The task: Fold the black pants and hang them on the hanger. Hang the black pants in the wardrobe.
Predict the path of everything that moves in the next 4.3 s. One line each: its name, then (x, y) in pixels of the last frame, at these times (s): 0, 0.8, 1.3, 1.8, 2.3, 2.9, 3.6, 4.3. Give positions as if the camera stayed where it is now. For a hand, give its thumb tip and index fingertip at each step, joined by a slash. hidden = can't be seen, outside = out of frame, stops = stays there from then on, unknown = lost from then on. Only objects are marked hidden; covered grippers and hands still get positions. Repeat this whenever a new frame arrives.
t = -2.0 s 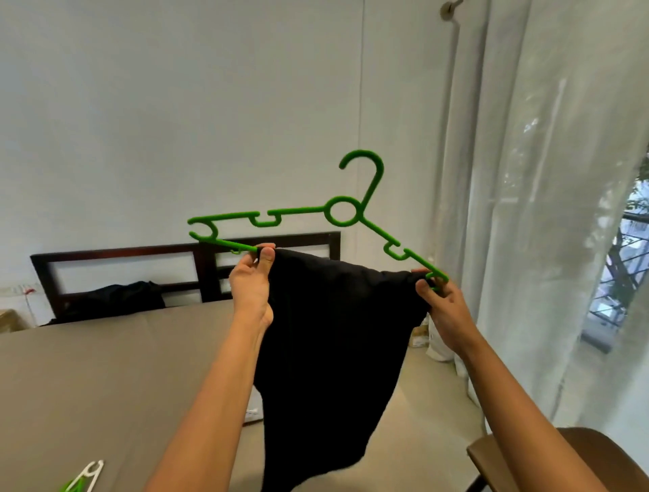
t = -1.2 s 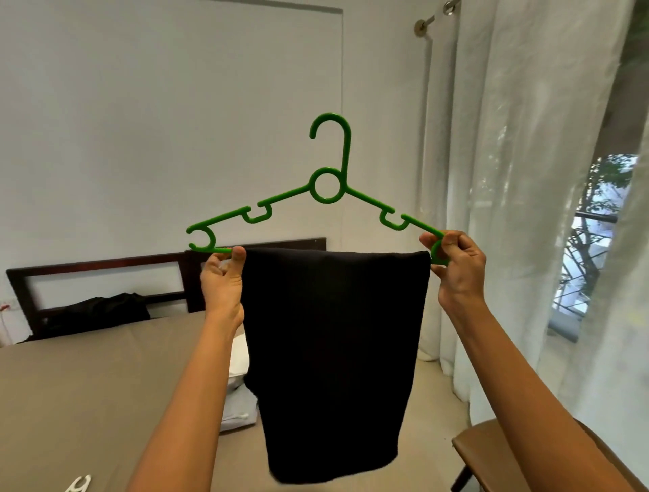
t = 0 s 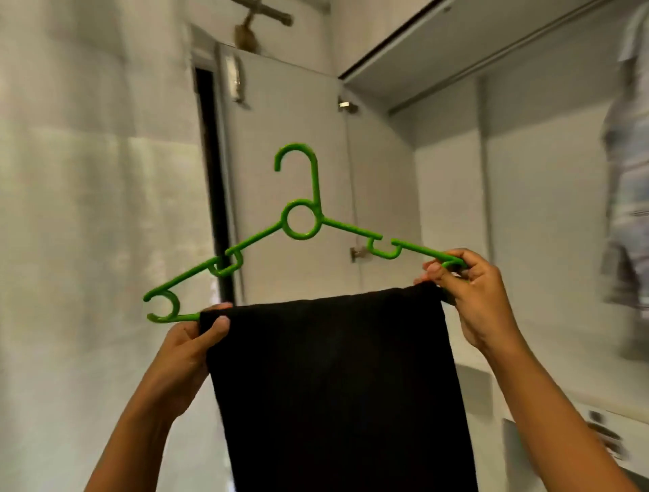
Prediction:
black pants: (343, 396) (564, 257) (585, 197) (611, 135) (640, 135) (600, 176) hidden hidden
green plastic hanger: (302, 231) (531, 129) (550, 91) (558, 58) (590, 61) (566, 96) hidden hidden
left hand: (228, 320)/(241, 311) (483, 183)/(488, 185) (524, 135)/(504, 133) (587, 81)/(583, 65) (625, 73)/(627, 60) (602, 116)/(603, 106) outside unknown
right hand: (429, 265)/(434, 259) (642, 132)/(646, 123) (632, 78)/(629, 71) (631, 20)/(636, 4) (645, 17)/outside (615, 90)/(625, 64) outside unknown

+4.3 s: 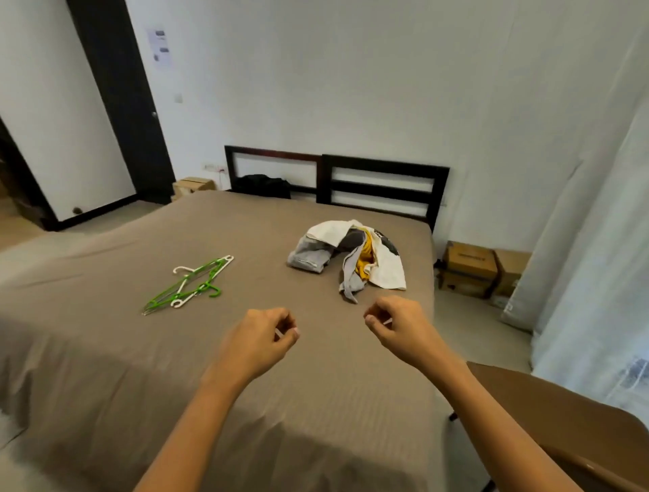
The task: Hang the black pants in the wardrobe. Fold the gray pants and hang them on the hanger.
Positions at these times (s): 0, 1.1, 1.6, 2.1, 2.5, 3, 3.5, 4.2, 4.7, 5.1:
gray checked pants: (327, 259) (322, 239) (314, 245) (296, 284) (291, 289) (293, 296) (309, 312) (301, 318) (302, 308) (307, 320)
left hand: (299, 330)/(294, 334) (306, 272)/(312, 264) (322, 256)/(320, 273) (288, 317)/(288, 315) (308, 342)/(306, 356) (282, 305)/(276, 309) (278, 320)/(273, 336) (269, 316)/(259, 330) (293, 321)/(293, 319) (278, 319)/(274, 320)
right hand: (365, 315)/(365, 317) (338, 271)/(355, 267) (332, 311)/(328, 308) (364, 322)/(365, 320) (304, 307)/(299, 306) (328, 330)/(335, 311) (361, 360)/(388, 360) (361, 336)/(373, 336) (374, 342)/(380, 340) (377, 391)/(380, 373)

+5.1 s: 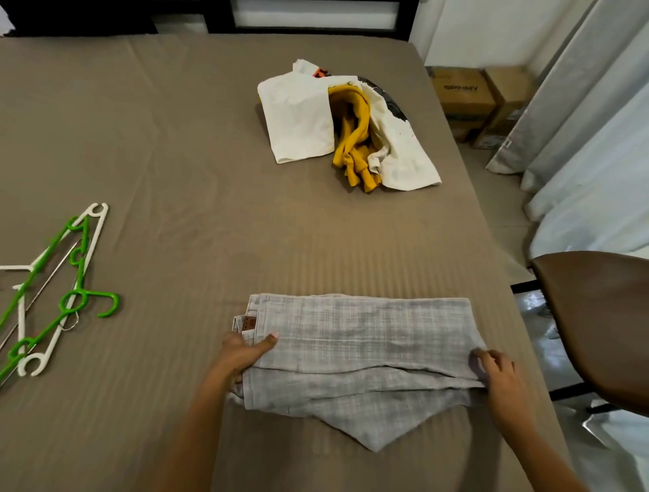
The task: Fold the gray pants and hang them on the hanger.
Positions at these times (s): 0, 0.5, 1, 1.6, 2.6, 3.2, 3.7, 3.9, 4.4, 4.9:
gray checked pants: (360, 357) (361, 359) (361, 361) (339, 368) (260, 357) (260, 357) (328, 367) (347, 363) (355, 366) (358, 361)
green plastic hanger: (49, 304) (49, 304) (49, 304) (49, 304) (90, 305) (202, 293) (286, 322) (299, 324) (324, 326) (348, 333)
left hand: (279, 341)/(267, 338) (253, 357)/(239, 360) (255, 355)/(261, 359) (242, 321)/(263, 327) (66, 320)/(73, 309) (135, 332)/(141, 320) (230, 330)/(231, 323) (264, 329)/(266, 321) (304, 344)/(308, 331) (274, 343)/(246, 336)
right hand: (484, 395)/(477, 361) (453, 406)/(448, 354) (284, 382)/(272, 340) (263, 397)/(253, 344) (235, 374)/(248, 337) (232, 364)/(243, 337) (289, 308)/(292, 313) (269, 330)/(262, 335) (285, 346)/(274, 336) (342, 372)/(336, 353)

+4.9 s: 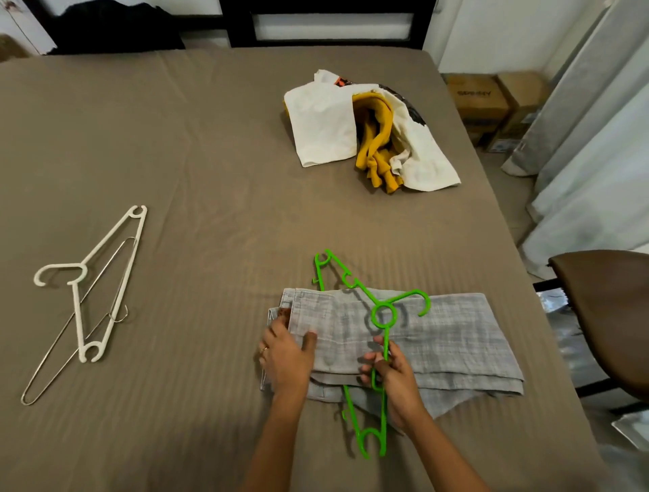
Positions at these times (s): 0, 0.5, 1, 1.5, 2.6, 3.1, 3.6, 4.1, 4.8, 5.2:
gray checked pants: (396, 345) (394, 343) (393, 344) (420, 339) hidden hidden hidden hidden hidden hidden
green plastic hanger: (370, 330) (415, 334) (532, 327) (520, 239) hidden hidden hidden hidden hidden hidden
left hand: (312, 331)/(285, 325) (302, 331)/(291, 329) (303, 325)/(276, 307) (424, 327)/(394, 302) unknown
right hand: (377, 358)/(371, 341) (420, 365)/(417, 353) (541, 359)/(536, 347) (545, 293)/(544, 262) unknown

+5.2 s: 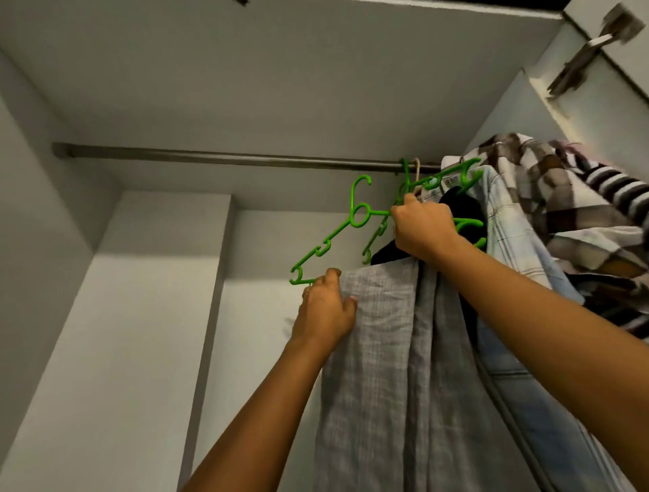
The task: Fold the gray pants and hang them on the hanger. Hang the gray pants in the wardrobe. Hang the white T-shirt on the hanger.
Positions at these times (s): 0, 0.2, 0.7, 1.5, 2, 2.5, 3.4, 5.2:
gray checked pants: (406, 380) (404, 358) (387, 330) (383, 387) hidden hidden hidden hidden
green plastic hanger: (360, 221) (356, 226) (369, 193) (349, 215) hidden hidden hidden hidden
left hand: (352, 293)/(338, 270) (351, 288)/(341, 268) (352, 290)/(342, 274) (387, 332)/(386, 312) unknown
right hand: (400, 219)/(401, 212) (390, 221)/(394, 215) (395, 185)/(396, 174) (405, 257)/(405, 233) unknown

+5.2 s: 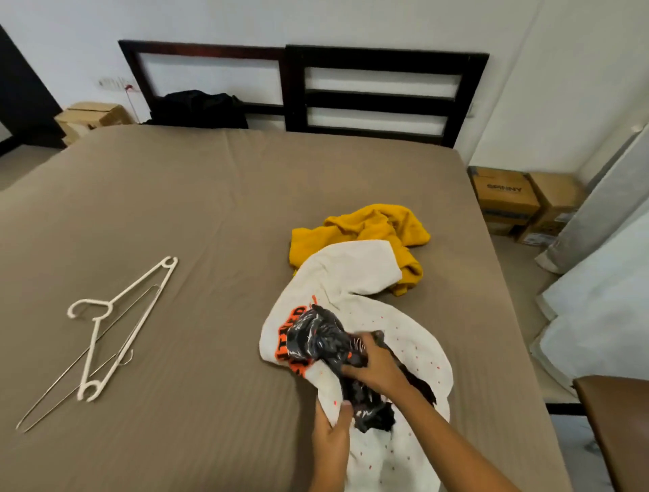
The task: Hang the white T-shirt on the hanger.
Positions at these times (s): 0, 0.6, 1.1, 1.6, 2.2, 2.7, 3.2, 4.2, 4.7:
white printed T-shirt: (360, 355) (370, 408) (387, 389) (415, 356) (354, 375) (369, 348) (412, 383) (359, 356) (348, 363)
left hand: (345, 406)/(329, 385) (298, 422)/(276, 412) (338, 365)/(349, 369) (392, 324)/(394, 265) (378, 271)/(357, 304) (206, 263)/(197, 253) unknown
right hand: (338, 368)/(349, 341) (341, 467)/(344, 441) (368, 396)/(387, 374) (439, 244)/(424, 260) (328, 402)/(380, 344) outside unknown

